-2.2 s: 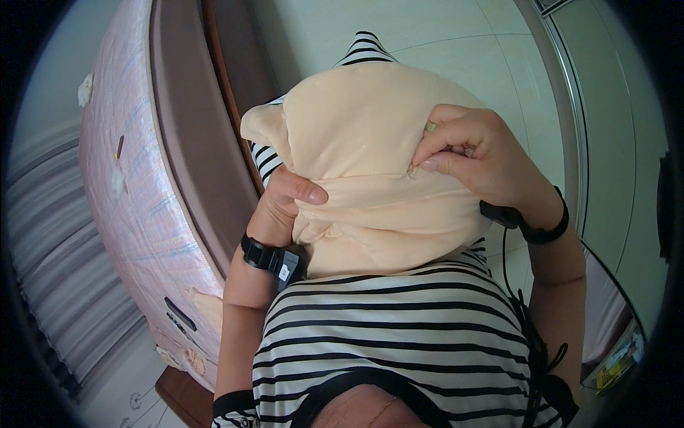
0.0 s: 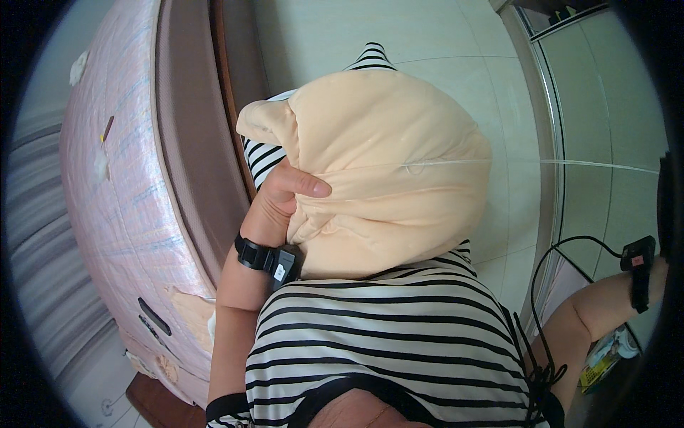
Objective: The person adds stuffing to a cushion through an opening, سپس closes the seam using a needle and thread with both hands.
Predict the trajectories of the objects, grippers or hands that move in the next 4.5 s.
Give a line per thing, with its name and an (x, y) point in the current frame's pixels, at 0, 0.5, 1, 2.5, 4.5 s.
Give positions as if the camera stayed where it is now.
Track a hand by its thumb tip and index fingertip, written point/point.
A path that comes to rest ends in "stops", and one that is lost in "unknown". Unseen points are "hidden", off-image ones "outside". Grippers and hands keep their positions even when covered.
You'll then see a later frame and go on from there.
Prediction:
sewing needle with white thread: hidden hidden (614, 116) (408, 158) hidden

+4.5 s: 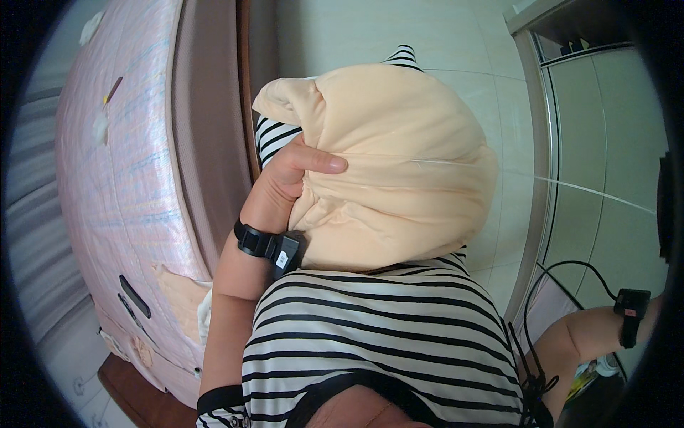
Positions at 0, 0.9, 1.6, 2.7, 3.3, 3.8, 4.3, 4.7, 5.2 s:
left hand: (345, 165)/(369, 118) (348, 156)/(368, 113) (359, 150)/(367, 110) (351, 165)/(372, 121) stops

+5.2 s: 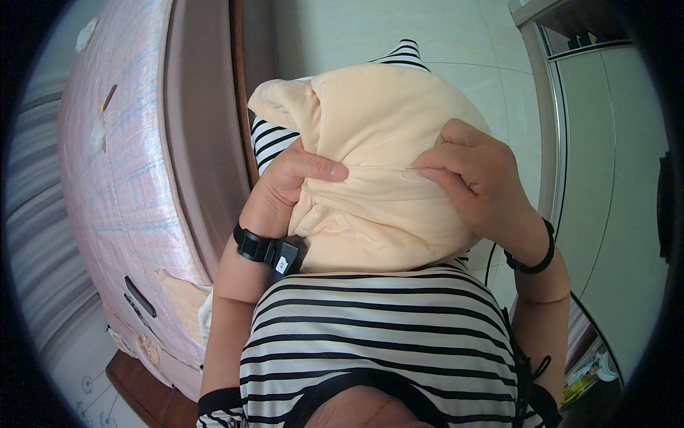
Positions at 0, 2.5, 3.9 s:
sewing needle with white thread: (409, 169) (608, 195) (393, 163)
left hand: (345, 174)/(368, 117) (347, 163)/(361, 108) (341, 168)/(354, 109)
right hand: (429, 172)/(426, 169) (656, 188)/(652, 166) (414, 164)/(406, 159)

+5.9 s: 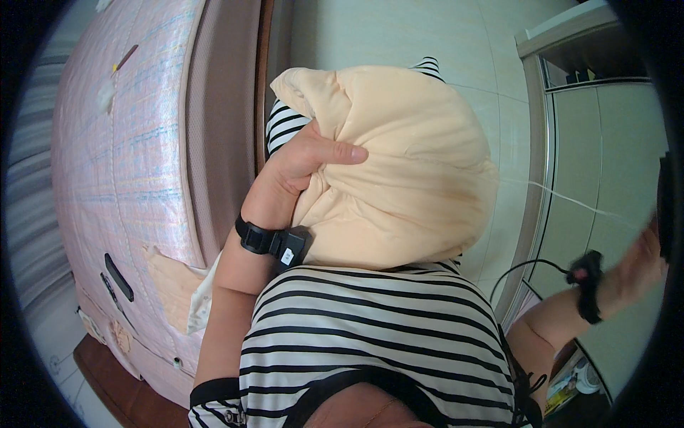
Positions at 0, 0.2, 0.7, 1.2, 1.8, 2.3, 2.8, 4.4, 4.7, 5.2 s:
sewing needle with white thread: hidden (453, 164) (413, 157) (409, 157) (404, 159) (405, 158) (404, 157) hidden (414, 153) (402, 155)

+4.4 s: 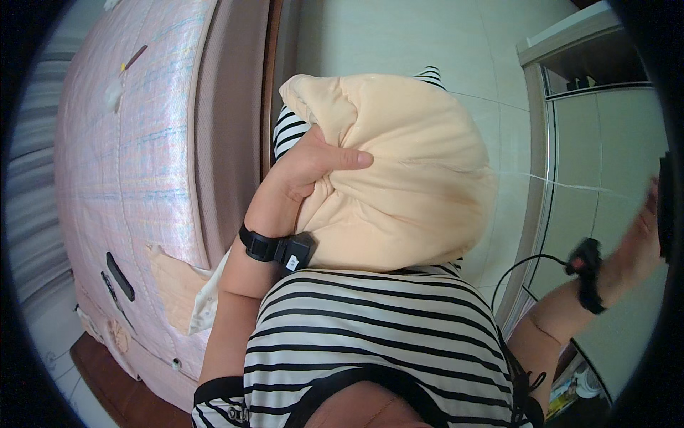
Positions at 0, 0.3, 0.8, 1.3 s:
sewing needle with white thread: hidden (417, 159) (405, 162) (401, 163)

